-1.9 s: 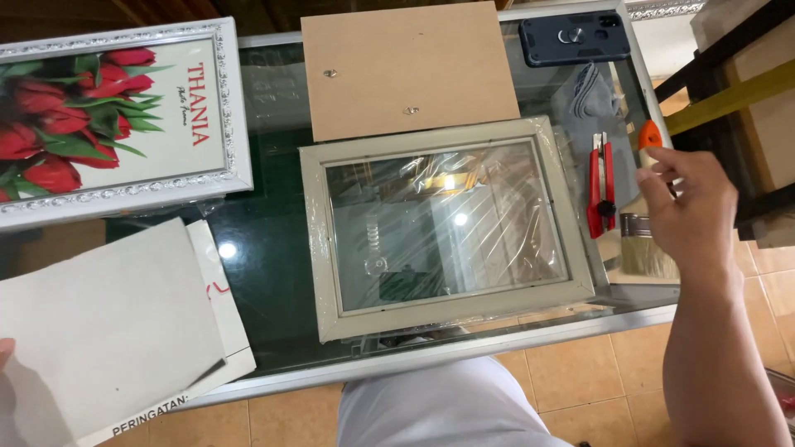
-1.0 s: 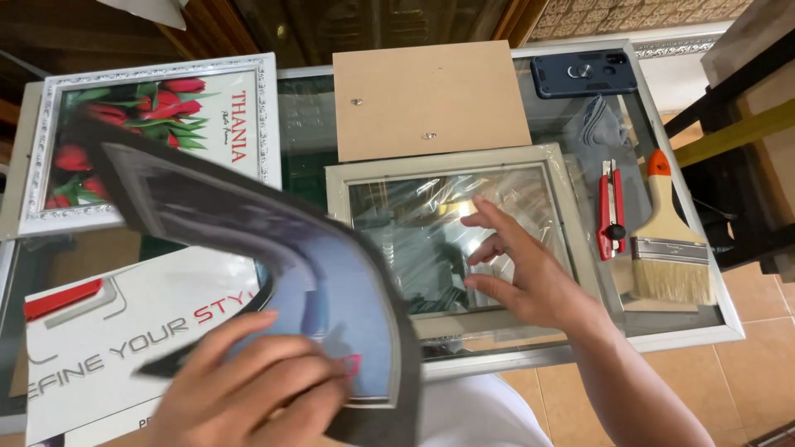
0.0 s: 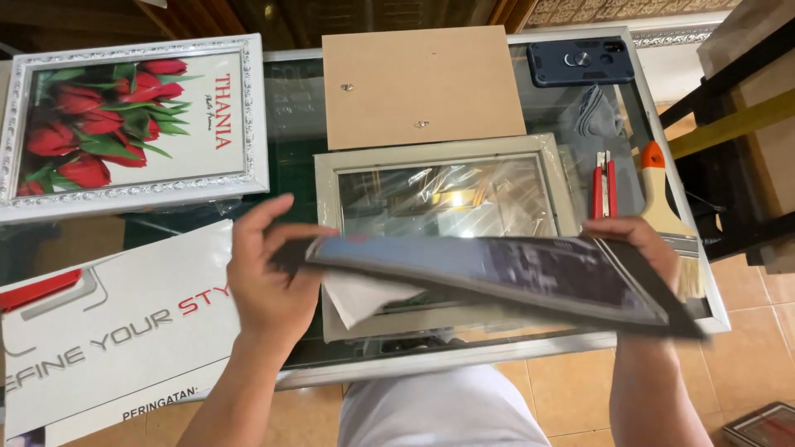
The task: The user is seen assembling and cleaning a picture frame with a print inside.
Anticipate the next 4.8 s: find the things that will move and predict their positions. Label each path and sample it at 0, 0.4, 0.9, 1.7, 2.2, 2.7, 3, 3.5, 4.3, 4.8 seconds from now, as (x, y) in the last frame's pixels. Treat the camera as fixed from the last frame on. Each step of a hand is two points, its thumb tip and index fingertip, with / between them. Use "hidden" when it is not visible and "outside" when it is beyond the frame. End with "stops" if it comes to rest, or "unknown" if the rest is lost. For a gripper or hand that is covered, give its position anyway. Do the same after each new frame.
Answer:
city building print: (484, 271) (450, 225) (448, 231) (445, 234) (446, 230) (442, 234) stops
left hand: (335, 247)/(290, 205) (387, 241)/(350, 181) (434, 260)/(403, 201) (438, 255)/(403, 191) (438, 256)/(402, 190) (431, 253)/(402, 187) (443, 265)/(402, 190) (440, 262)/(399, 188) (444, 285)/(422, 189) (349, 327)/(361, 198)
right hand: (592, 248)/(593, 229) (544, 254)/(573, 199) (491, 246)/(499, 197) (471, 245)/(471, 189) (550, 288)/(554, 281) (497, 272)/(496, 236) (482, 268)/(483, 202) (438, 244)/(440, 190) (451, 270)/(455, 195) (550, 302)/(520, 202)

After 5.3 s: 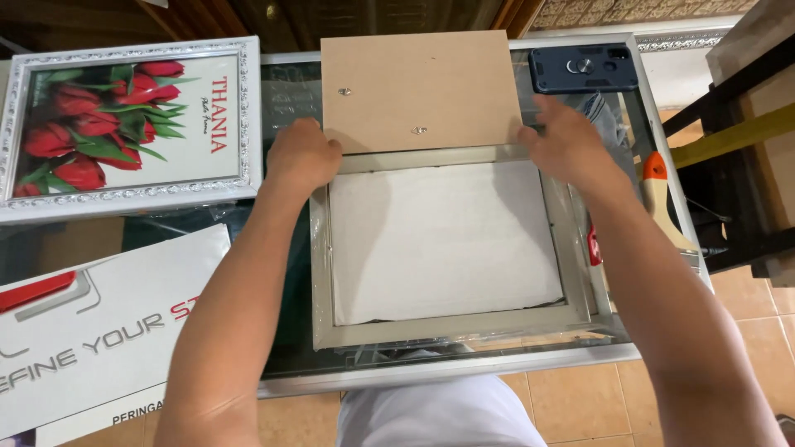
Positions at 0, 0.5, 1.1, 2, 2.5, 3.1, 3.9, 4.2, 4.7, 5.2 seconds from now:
brown backing board: (420, 91) (445, 94) (449, 242) (443, 250) (444, 251) (440, 244) stops
left hand: (334, 146)/(322, 135) (328, 153)/(324, 144) (344, 303)/(325, 276) (368, 194)/(372, 183) (374, 181)/(373, 177) (357, 182)/(354, 174) (343, 256)/(340, 248) (374, 321)/(370, 321) (367, 314)/(369, 316) (331, 242)/(322, 241)
right hand: (516, 139)/(536, 101) (566, 131)/(579, 102) (569, 283)/(584, 250) (515, 189)/(509, 177) (501, 175)/(497, 168) (545, 169)/(547, 157) (561, 236)/(566, 237) (540, 311)/(542, 302) (541, 295)/(538, 295) (552, 222)/(563, 224)

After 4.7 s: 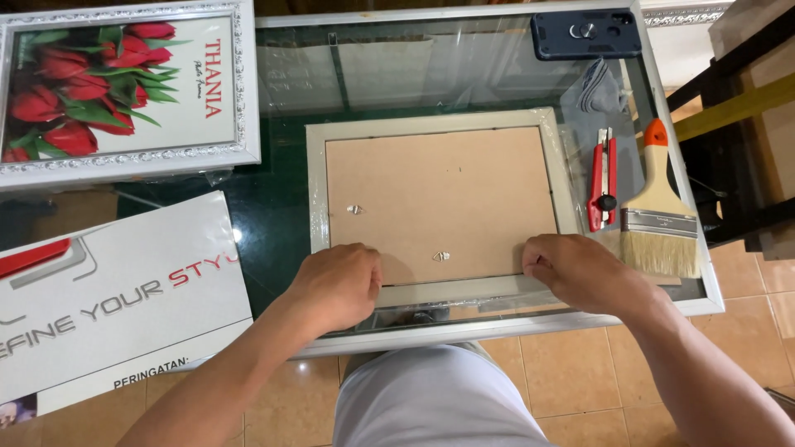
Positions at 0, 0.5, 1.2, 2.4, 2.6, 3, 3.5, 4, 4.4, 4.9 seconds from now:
white ornate picture frame: (441, 206) (441, 206) (441, 206) (441, 206) (441, 206) (441, 206) (436, 208) (436, 46) (468, 276) (462, 286)
brown backing board: (441, 206) (441, 206) (441, 206) (441, 206) (441, 206) (441, 206) (436, 207) (436, 45) hidden hidden
left hand: (365, 281)/(368, 284) (330, 212)/(320, 212) (360, 149)/(358, 148) (366, 195)/(361, 190) (362, 267)/(359, 260) (365, 298)/(358, 295) (327, 213)/(297, 199) (291, 67)/(256, 52) (272, 258)/(242, 281) (281, 259)/(245, 280)
right hand: (539, 264)/(536, 264) (551, 193)/(561, 195) (507, 142)/(505, 125) (513, 199)/(513, 193) (532, 266)/(525, 252) (529, 277)/(528, 270) (547, 203)/(568, 192) (587, 56)/(616, 42) (634, 229)/(678, 235) (676, 254)/(651, 235)

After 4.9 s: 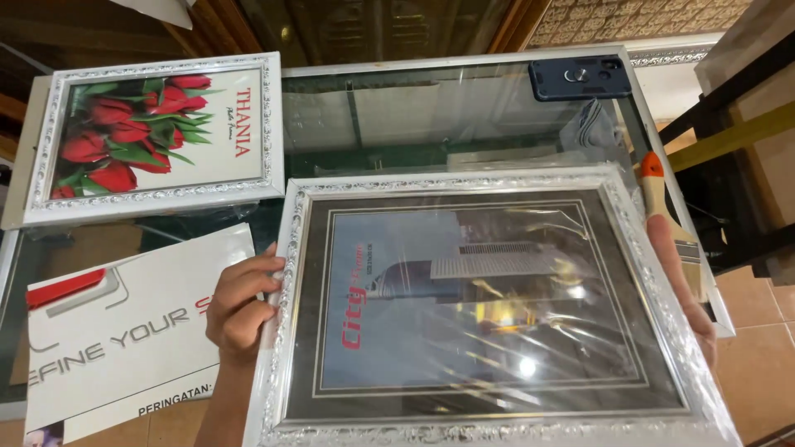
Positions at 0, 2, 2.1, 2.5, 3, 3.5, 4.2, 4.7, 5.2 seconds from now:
white ornate picture frame: (478, 304) hidden hidden (533, 250) (544, 241) (549, 246) (542, 247) (534, 249) (534, 249)
city building print: (476, 304) hidden hidden (537, 248) (544, 237) (550, 242) (544, 241) (514, 233) (514, 233)
left hand: (298, 282)/(264, 302) (413, 171)/(383, 129) stops

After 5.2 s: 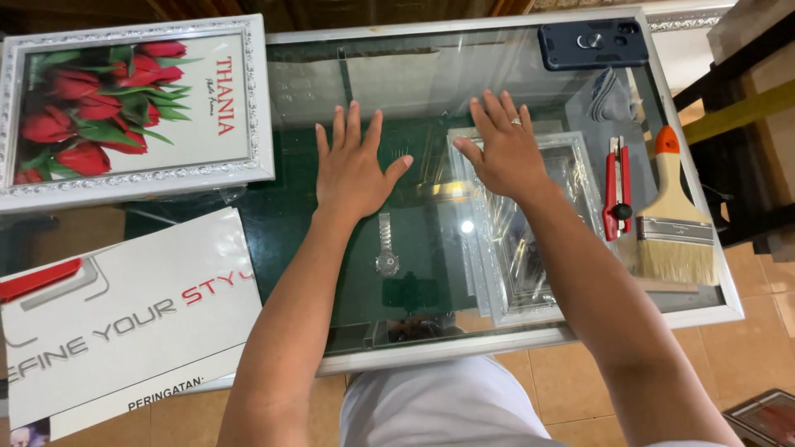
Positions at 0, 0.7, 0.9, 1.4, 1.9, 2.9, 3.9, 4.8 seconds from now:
white frame with red tulip picture: (132, 112) (132, 112) (136, 124) (136, 124) (133, 125) (369, 124) (450, 230) (446, 188)
left hand: (410, 160)/(376, 112) outside (4, 195)/outside (28, 184)/(8, 202) (13, 174)/(28, 188) (208, 187)/(209, 175) (305, 207)/(339, 168) (307, 164)/(329, 124)
right hand: (458, 144)/(476, 102) (456, 148)/(471, 108) (457, 149)/(473, 109) (457, 150)/(474, 110) (459, 149)/(477, 108) (537, 113)/(501, 107) (581, 213)/(539, 185) (574, 175)/(532, 143)

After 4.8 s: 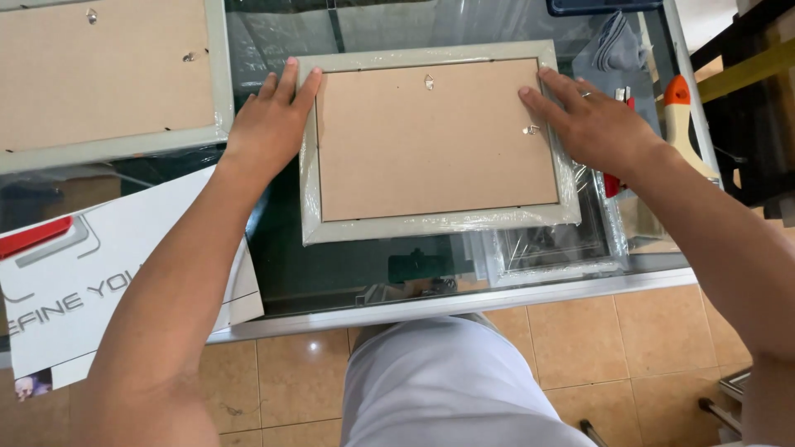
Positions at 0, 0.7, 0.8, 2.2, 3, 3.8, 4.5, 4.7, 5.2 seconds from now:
white frame with red tulip picture: (435, 140) (436, 152) (436, 150) (444, 172) stops
red utility knife: (619, 130) (619, 130) (619, 130) (453, 129) (338, 210) (355, 104) (513, 89) (594, 90) (566, 92)
left hand: (293, 117)/(314, 74) (295, 128)/(313, 86) (293, 127)/(315, 85) (367, 285)/(303, 219) (366, 284)/(302, 219) (309, 89)/(313, 75) (319, 89)/(317, 74) (328, 89)/(318, 74) (329, 89)/(317, 75)
right hand: (571, 128)/(527, 93) (581, 136)/(529, 104) (582, 136)/(529, 104) (483, 148)/(471, 106) (380, 220)/(363, 202) (402, 113)/(375, 103) (548, 102)/(520, 87) (622, 100)/(593, 84) (587, 115)/(573, 90)

